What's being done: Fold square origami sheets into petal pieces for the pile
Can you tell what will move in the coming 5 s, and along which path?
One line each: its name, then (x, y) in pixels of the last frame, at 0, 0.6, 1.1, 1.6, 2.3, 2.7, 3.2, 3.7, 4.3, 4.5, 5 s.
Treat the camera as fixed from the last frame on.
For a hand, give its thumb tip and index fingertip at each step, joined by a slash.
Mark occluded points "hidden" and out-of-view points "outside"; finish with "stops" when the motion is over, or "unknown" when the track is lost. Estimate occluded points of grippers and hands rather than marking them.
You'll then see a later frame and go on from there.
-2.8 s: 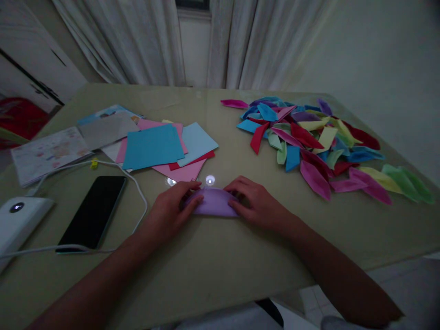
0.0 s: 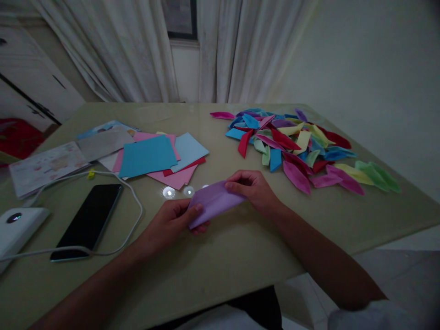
purple origami paper: (214, 202) (213, 201) (215, 204) (215, 199) (208, 189) (205, 188) (206, 186) (207, 186) (206, 186) (201, 183) (205, 184)
left hand: (208, 207)/(206, 221) (207, 217)/(203, 223) (217, 223)/(214, 232) (203, 207)/(203, 187) (202, 201)/(199, 196) (206, 205)/(200, 198) (208, 209)/(202, 197) (209, 213)/(207, 206) (208, 209)/(205, 212) (205, 206)/(203, 207) (206, 206)/(205, 207)
right hand: (223, 187)/(227, 186) (227, 182)/(226, 183) (235, 176)/(216, 196) (226, 178)/(227, 183) (214, 218)/(207, 215) (210, 212)/(209, 209) (209, 203)/(215, 201) (208, 206)/(215, 206) (206, 210)/(215, 207) (207, 209)/(219, 199) (208, 207)/(217, 211)

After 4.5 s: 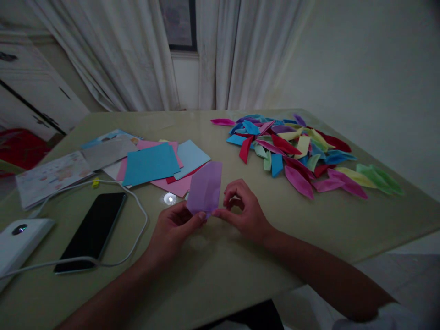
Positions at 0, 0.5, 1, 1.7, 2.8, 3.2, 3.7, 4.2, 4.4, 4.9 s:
purple origami paper: (205, 190) (209, 191) (207, 192) (213, 211) (215, 239) (218, 235) (216, 228) (218, 231) (218, 232) (221, 240)
left hand: (210, 213)/(207, 213) (210, 213)/(209, 214) (213, 219)/(211, 215) (221, 239)/(220, 225) (211, 213)/(208, 215) (209, 210)/(208, 213) (206, 207)/(206, 211) stops
right hand: (211, 216)/(222, 206) (212, 214)/(221, 217) (212, 212)/(220, 222) (217, 204)/(224, 215) (214, 208)/(219, 219) (212, 212)/(213, 210) (214, 206)/(213, 207) (214, 205)/(214, 203) (213, 208)/(213, 204) (221, 213)/(210, 216)

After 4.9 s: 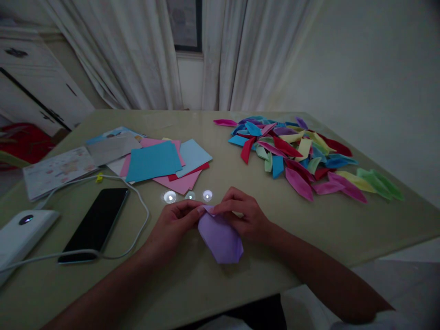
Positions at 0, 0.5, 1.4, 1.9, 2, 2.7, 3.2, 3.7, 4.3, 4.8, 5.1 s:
purple origami paper: (221, 237) (212, 237) (213, 234) (216, 241) (215, 239) (207, 248) (205, 247) (208, 245) (211, 245) (213, 242) (215, 238)
left hand: (208, 208)/(208, 207) (207, 206)/(206, 207) (202, 204)/(202, 210) (203, 203)/(204, 209) (205, 206)/(205, 206) (209, 210)/(204, 215) (209, 209)/(206, 214) (207, 207)/(206, 211) (212, 214)/(212, 218) (209, 210)/(214, 211) (209, 207)/(209, 209)
right hand: (221, 211)/(211, 213) (220, 220)/(207, 213) (219, 215)/(216, 213) (214, 211)/(217, 214) (213, 211)/(218, 214) (208, 225)/(215, 224) (208, 226)/(217, 226) (212, 225)/(218, 228) (212, 227)/(223, 229) (209, 227)/(214, 211) (215, 218)/(212, 212)

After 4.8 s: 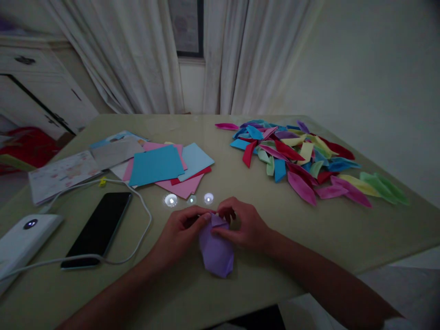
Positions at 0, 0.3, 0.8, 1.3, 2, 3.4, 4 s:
purple origami paper: (217, 247) (218, 243) (218, 251) (211, 247) (208, 247) (215, 197) (213, 194)
left hand: (212, 214)/(216, 216) (212, 212)/(212, 214) (211, 212)/(212, 214) (211, 210)/(210, 219) (216, 218)/(212, 215) (197, 202)/(196, 185) (198, 207)/(193, 192)
right hand: (212, 232)/(217, 216) (218, 223)/(215, 216) (221, 225)/(211, 220) (213, 225)/(214, 219) (213, 224)/(222, 230) (227, 196)/(230, 211) (226, 193)/(230, 209)

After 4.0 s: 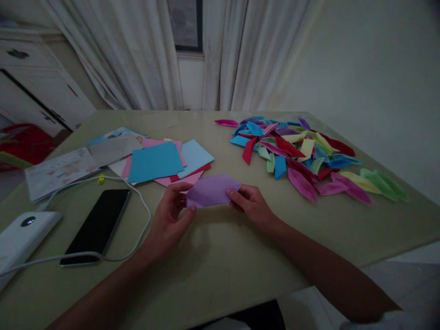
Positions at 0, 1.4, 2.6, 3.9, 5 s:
purple origami paper: (212, 191) (206, 201) (208, 183) (212, 197) (210, 195)
left hand: (198, 204)/(193, 189) (194, 197)/(189, 191) (189, 195)/(193, 192) (195, 215)/(190, 182) (193, 201)/(197, 188)
right hand: (226, 190)/(230, 206) (221, 213)/(221, 200) (229, 194)/(230, 190) (231, 195)/(230, 193) (228, 196)/(229, 195)

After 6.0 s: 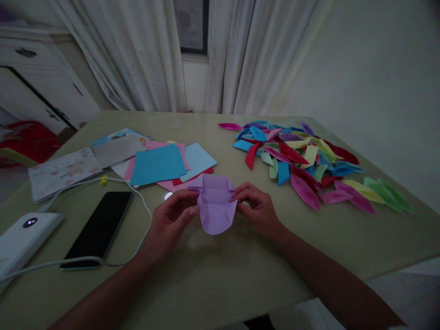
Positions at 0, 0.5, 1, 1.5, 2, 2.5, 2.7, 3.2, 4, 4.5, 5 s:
purple origami paper: (216, 204) (213, 204) (212, 205) (210, 208) (208, 198) (217, 213) (219, 228) (223, 236) (223, 240) (228, 244) (232, 243)
left hand: (199, 207)/(198, 196) (202, 211)/(197, 195) (196, 204)/(199, 200) (187, 201)/(190, 206) (192, 199)/(186, 195) (200, 208)/(199, 202) (208, 222)/(201, 211) (211, 224)/(202, 223) (212, 223)/(212, 223) (212, 224)/(213, 219) (217, 228)/(219, 226)
right hand: (231, 204)/(231, 202) (231, 205)/(231, 202) (230, 208)/(229, 205) (226, 212)/(228, 211) (227, 211)/(228, 204) (228, 209)/(227, 203) (227, 225)/(223, 211) (227, 223)/(226, 221) (222, 225)/(221, 221) (219, 225)/(220, 221) (220, 221)/(220, 218)

